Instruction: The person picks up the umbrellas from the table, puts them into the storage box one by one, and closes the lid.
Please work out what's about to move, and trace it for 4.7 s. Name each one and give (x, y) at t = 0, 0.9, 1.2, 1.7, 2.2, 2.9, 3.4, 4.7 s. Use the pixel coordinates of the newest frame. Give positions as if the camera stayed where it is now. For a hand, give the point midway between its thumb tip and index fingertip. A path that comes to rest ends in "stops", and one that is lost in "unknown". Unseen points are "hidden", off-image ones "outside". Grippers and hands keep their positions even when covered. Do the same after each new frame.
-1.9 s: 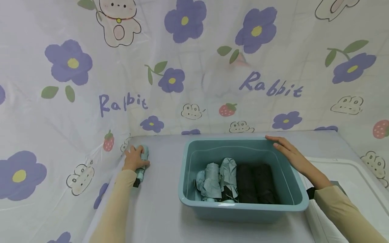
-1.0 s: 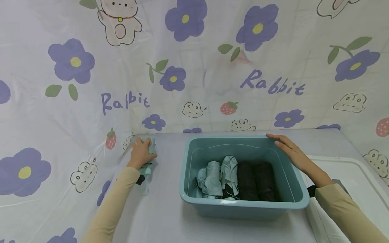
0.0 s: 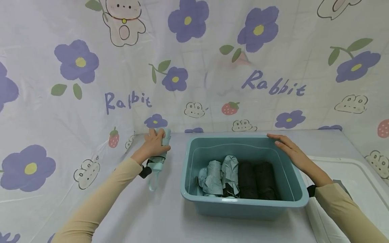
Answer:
light blue folded umbrella: (160, 153) (176, 148) (185, 148) (202, 158) (206, 169) (205, 172) (205, 173) (206, 175)
left hand: (172, 141) (187, 137) (195, 136) (212, 144) (216, 151) (214, 159) (214, 163) (216, 166)

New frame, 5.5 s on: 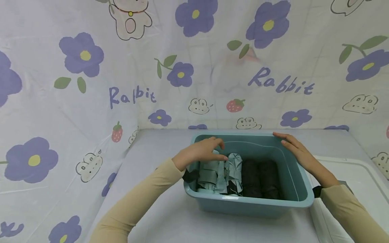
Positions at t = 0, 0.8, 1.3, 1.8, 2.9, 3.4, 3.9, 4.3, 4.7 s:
white box lid with gray handle: (356, 202) (356, 202) (356, 202) (356, 202) (351, 201) (356, 194) (360, 186) (364, 170) (355, 165)
left hand: (225, 151) (205, 142) (202, 141) stops
right hand: (273, 135) (274, 135) (276, 135) (298, 139) (328, 179) unknown

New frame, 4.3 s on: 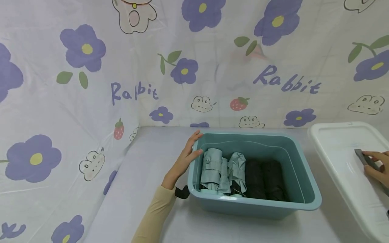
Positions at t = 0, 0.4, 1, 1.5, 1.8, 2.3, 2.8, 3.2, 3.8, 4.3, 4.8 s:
white box lid with gray handle: (371, 172) (363, 166) (350, 157) (332, 156) (319, 154) (303, 156) (292, 158) (286, 158) (276, 158) (264, 160) (257, 162)

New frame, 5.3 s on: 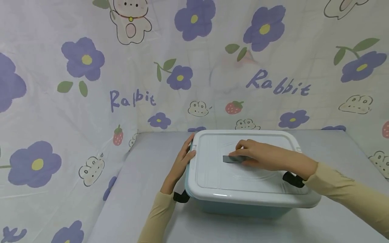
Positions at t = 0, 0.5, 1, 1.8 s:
right hand: (236, 156) (267, 144) (277, 141) (279, 140)

